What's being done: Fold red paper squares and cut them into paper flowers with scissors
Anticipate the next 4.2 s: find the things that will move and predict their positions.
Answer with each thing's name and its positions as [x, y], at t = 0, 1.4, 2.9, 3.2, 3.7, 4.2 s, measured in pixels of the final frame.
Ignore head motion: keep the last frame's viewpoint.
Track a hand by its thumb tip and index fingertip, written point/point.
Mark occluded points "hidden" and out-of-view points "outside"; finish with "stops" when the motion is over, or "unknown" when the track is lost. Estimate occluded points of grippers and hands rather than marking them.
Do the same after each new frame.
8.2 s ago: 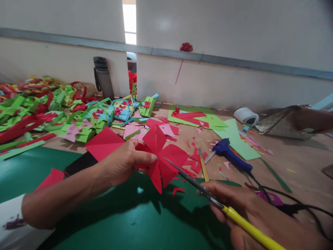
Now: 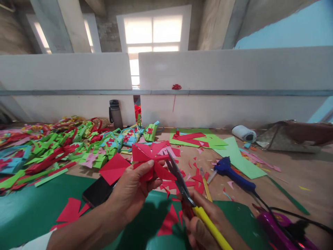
right hand: [192, 219]/[177, 209] [192, 210]/[180, 203] [189, 217]/[174, 209] [187, 214]/[174, 209] [188, 211]/[175, 206] [187, 210]/[174, 204]

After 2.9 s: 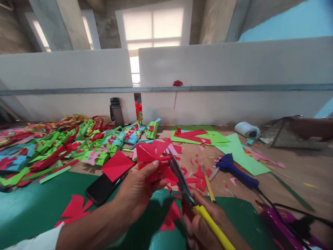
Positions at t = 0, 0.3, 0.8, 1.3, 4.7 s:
red paper flower: [157, 159] [156, 160] [156, 159] [157, 159] [75, 216]
scissors with red and yellow handles: [191, 201] [191, 200] [191, 200] [191, 200] outside
left hand: [160, 164]/[162, 160] [159, 163]/[161, 159] [160, 162]/[162, 158] [160, 162]/[160, 161] [120, 158]/[122, 159]
right hand: [192, 214]/[176, 205] [190, 211]/[176, 205] [191, 208]/[177, 202] [189, 206]/[176, 201] outside/[183, 249]

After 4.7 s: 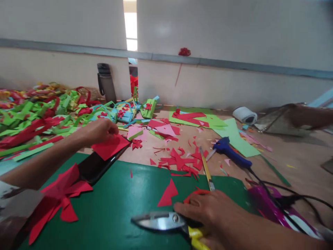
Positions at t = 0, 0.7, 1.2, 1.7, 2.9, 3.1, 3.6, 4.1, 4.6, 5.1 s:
scissors with red and yellow handles: [183, 224] [200, 167] [190, 158] [197, 161] stops
folded red paper square: [111, 146] [99, 147] [163, 170] [199, 216] [209, 234] [212, 211] [236, 238] hidden [179, 176] [182, 219]
left hand: [113, 137]/[116, 137] [115, 141]/[119, 141] [156, 150]/[148, 148] [178, 168]/[165, 169] [184, 185]/[185, 177] [182, 190]/[187, 172] [177, 218]/[188, 228] [168, 158]/[161, 138] [169, 173]/[154, 144] [162, 196]/[174, 186]
right hand: [201, 227]/[180, 222] [210, 171]/[194, 165] [193, 160]/[189, 158] [193, 187]/[188, 190] [187, 200]/[176, 186] [197, 190]/[190, 179] [201, 175]/[196, 166] [196, 204]/[174, 195] [194, 166]/[184, 158] [181, 193]/[174, 161]

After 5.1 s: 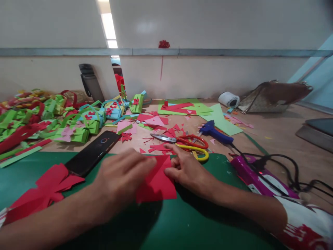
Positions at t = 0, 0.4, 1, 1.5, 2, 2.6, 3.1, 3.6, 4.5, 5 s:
scissors with red and yellow handles: [183, 144] [183, 144] [181, 144] [179, 144] [158, 139] [154, 137] stops
yellow utility knife: hidden hidden [196, 160] [196, 160] [196, 160] [192, 152] [196, 135] [209, 165] [196, 180] [195, 185]
left hand: [147, 172]/[156, 162] [162, 187]/[163, 188] [167, 195]/[174, 190] [164, 194]/[171, 192] [165, 193]/[168, 192] [162, 190]/[163, 188] [157, 175]/[163, 178] [156, 176]/[162, 172] [156, 177]/[162, 171] [158, 181]/[164, 176]
right hand: [168, 171]/[161, 145] [170, 172]/[162, 165] [183, 132]/[185, 134] [194, 149]/[191, 143] [171, 139]/[169, 133] [189, 150]/[188, 144] [207, 146]/[197, 142] [214, 169]/[204, 168] [208, 183]/[202, 185] [206, 188]/[201, 188]

